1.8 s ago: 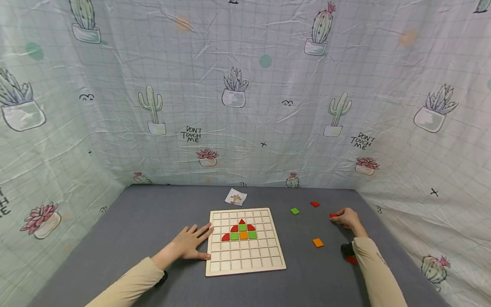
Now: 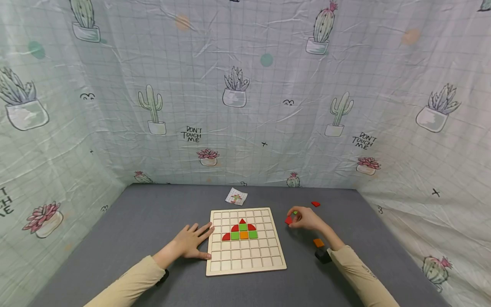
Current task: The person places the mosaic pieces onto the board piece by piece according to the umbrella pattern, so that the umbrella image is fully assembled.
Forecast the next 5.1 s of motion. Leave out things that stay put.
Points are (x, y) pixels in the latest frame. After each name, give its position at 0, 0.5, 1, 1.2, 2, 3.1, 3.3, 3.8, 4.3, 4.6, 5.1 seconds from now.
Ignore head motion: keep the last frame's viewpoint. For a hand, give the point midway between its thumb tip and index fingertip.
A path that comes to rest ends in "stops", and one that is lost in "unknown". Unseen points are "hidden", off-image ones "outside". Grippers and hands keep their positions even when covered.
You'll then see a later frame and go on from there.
red quarter-circle mosaic piece: (288, 221) (268, 227) (262, 233) stops
right hand: (288, 223) (267, 229) (260, 235) (259, 235) (263, 234) (277, 224) (283, 221) (294, 213) (295, 213) (296, 216) (297, 217)

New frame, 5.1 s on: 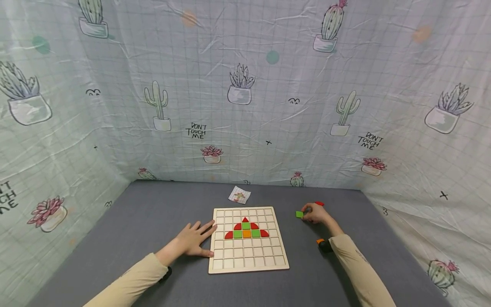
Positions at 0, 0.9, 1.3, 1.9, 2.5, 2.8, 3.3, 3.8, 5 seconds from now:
green square mosaic piece: (299, 214) (293, 223) (282, 229) (264, 237) (251, 241) stops
right hand: (301, 217) (294, 224) (283, 231) (266, 238) (252, 241) (249, 243) (249, 243) (250, 242) (287, 240)

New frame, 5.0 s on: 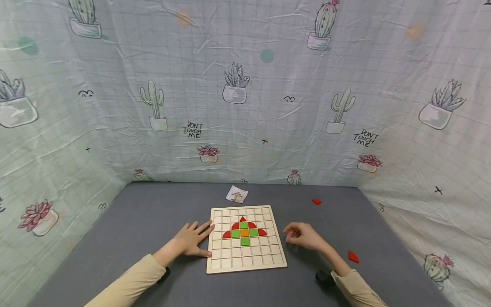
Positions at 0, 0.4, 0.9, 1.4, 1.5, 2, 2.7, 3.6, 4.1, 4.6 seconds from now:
orange square mosaic piece: (319, 240) (319, 240) (319, 240) (318, 240) (317, 240) (316, 240) (302, 234) (268, 241) (254, 247) (248, 250)
right hand: (284, 238) (306, 238) (320, 239) (320, 242) (319, 242) (318, 242) (305, 237) (270, 243) (256, 250) (251, 252)

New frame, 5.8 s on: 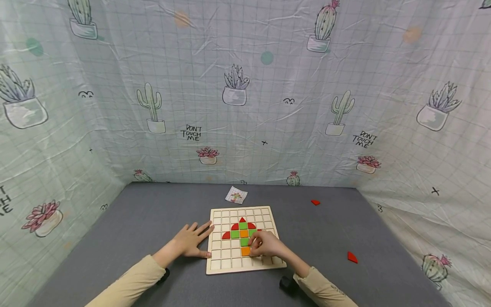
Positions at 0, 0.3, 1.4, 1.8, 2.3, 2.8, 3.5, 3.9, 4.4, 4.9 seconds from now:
red quarter-circle mosaic piece: (315, 202) (315, 202) (315, 202) (315, 202) (314, 202) (314, 204) (312, 210) (311, 212) stops
right hand: (249, 252) (251, 250) (292, 232) (313, 214) (316, 204) (316, 206) (312, 210) (311, 213) (308, 215) (309, 217)

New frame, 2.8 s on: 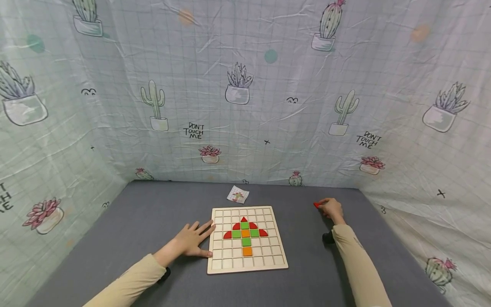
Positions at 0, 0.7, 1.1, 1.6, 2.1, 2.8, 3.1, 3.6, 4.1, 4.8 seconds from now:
red quarter-circle mosaic piece: (317, 205) (315, 211) (314, 213) (312, 215) (312, 216) (309, 217) (303, 220) (288, 228) (273, 242) (251, 256)
right hand: (318, 207) (315, 210) (313, 213) (311, 215) (311, 218) (308, 219) (302, 222) (287, 231) (271, 245) (250, 260)

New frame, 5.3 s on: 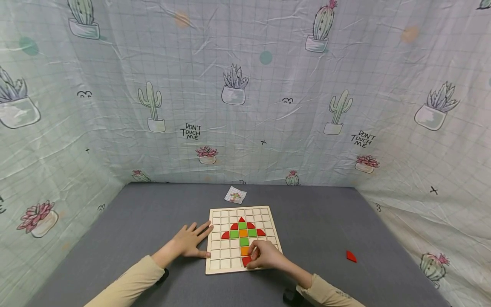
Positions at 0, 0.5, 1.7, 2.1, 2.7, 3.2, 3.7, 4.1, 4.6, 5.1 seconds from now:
red quarter-circle mosaic piece: (351, 257) (351, 257) (351, 257) (351, 257) (351, 257) (351, 257) (351, 257) (341, 253) (339, 252) (335, 252)
right hand: (247, 263) (248, 263) (254, 256) (279, 249) (320, 249) (347, 258) (350, 261) (340, 256) stops

